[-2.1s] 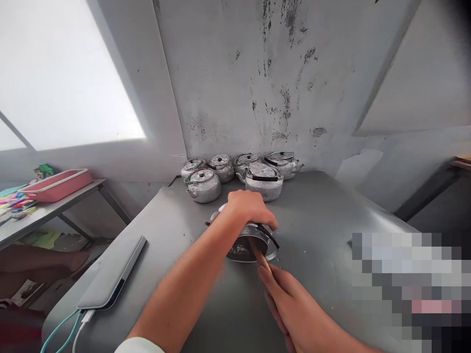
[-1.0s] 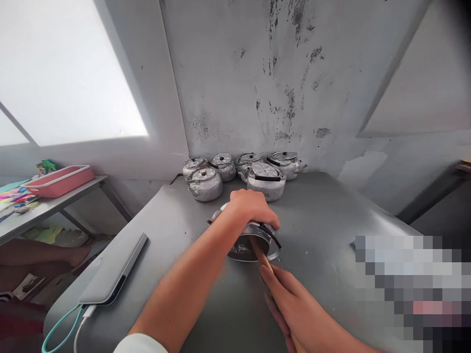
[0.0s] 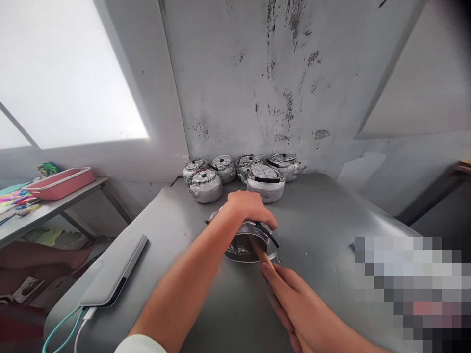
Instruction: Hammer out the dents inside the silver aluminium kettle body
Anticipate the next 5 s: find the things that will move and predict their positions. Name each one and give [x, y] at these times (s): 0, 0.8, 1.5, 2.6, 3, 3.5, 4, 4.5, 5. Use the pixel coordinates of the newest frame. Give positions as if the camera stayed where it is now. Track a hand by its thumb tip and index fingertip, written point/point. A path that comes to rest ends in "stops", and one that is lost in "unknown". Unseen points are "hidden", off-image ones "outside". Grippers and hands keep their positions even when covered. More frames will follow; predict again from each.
left hand: [275, 231]/[261, 219] [276, 231]/[261, 219] [276, 231]/[263, 220] [273, 225]/[258, 215] [274, 211]/[251, 214] [272, 233]/[269, 223] [272, 239]/[273, 225] [275, 241]/[276, 228] [268, 236]/[275, 230]
right hand: [261, 264]/[260, 286] [260, 264]/[266, 292] [258, 265]/[262, 292] [262, 267]/[270, 293] [264, 263]/[284, 290] [272, 263]/[275, 280] [269, 267]/[253, 249] [269, 265]/[260, 248] [267, 262]/[256, 249]

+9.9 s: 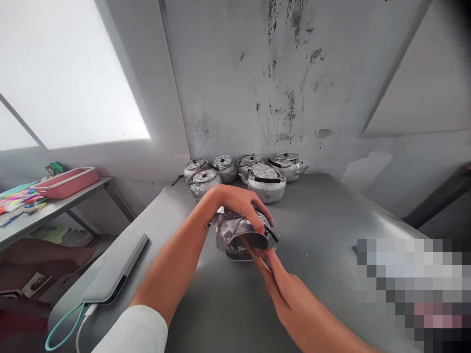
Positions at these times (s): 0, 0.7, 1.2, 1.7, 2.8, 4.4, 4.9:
dented lidless aluminium kettle: [241, 233] [242, 234] [242, 233] [243, 234] [227, 196] hidden [220, 198]
left hand: [263, 234]/[272, 227] [263, 233]/[272, 226] [264, 233]/[273, 226] [265, 233]/[274, 227] [240, 227]/[257, 203] unknown

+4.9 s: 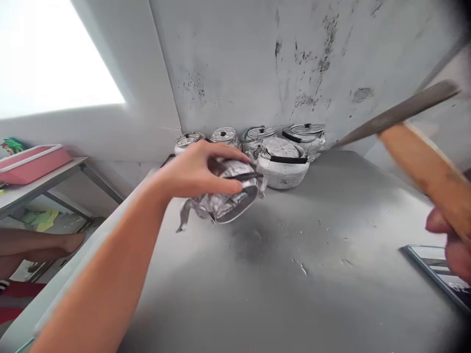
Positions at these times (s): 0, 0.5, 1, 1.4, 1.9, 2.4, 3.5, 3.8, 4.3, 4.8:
dented lidless aluminium kettle: [227, 190] [249, 226] [256, 231] [257, 230] [256, 234] [256, 233] [262, 235] stops
wooden-handled hammer: hidden [317, 287] [301, 278] [300, 285] [294, 275] [298, 275] [297, 273] [292, 274] stops
left hand: [238, 187]/[247, 163] [271, 222]/[283, 203] [288, 228]/[286, 203] [284, 225]/[290, 203] [294, 237]/[297, 213] [293, 238]/[299, 215] [295, 238]/[303, 218] [296, 237]/[303, 217] [294, 236]/[301, 215] [299, 239]/[303, 218]

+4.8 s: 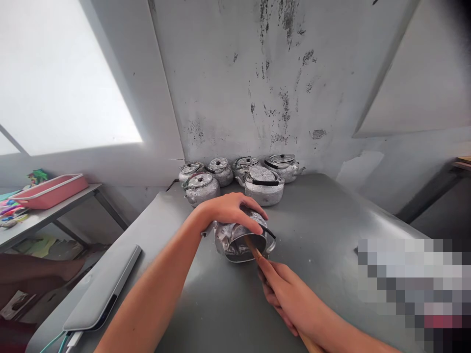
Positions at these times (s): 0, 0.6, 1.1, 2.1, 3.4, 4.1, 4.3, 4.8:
wooden-handled hammer: [265, 266] [262, 264] [263, 263] [267, 264] [276, 285] stops
right hand: [257, 255]/[261, 282] [254, 255]/[261, 284] [256, 253]/[262, 281] [259, 249]/[265, 276] [258, 252]/[256, 272] stops

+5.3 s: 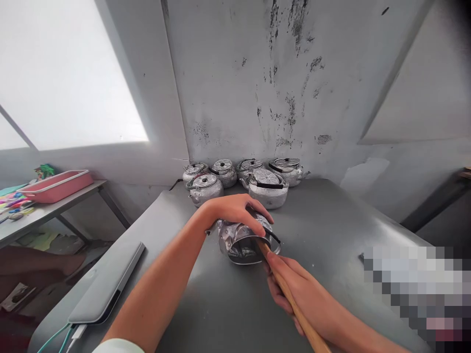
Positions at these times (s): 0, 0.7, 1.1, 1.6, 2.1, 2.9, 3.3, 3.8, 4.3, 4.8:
wooden-handled hammer: [284, 287] [282, 290] [282, 294] [281, 293] [282, 290] [280, 293] [281, 291] [283, 292] [278, 267] [278, 267]
right hand: [263, 253]/[262, 277] [263, 253]/[261, 276] [262, 255]/[259, 277] [261, 253]/[259, 277] [263, 253]/[259, 276] [264, 255]/[261, 277] [267, 256]/[263, 277] [265, 257]/[265, 280] [269, 255]/[273, 283] [269, 256]/[270, 281]

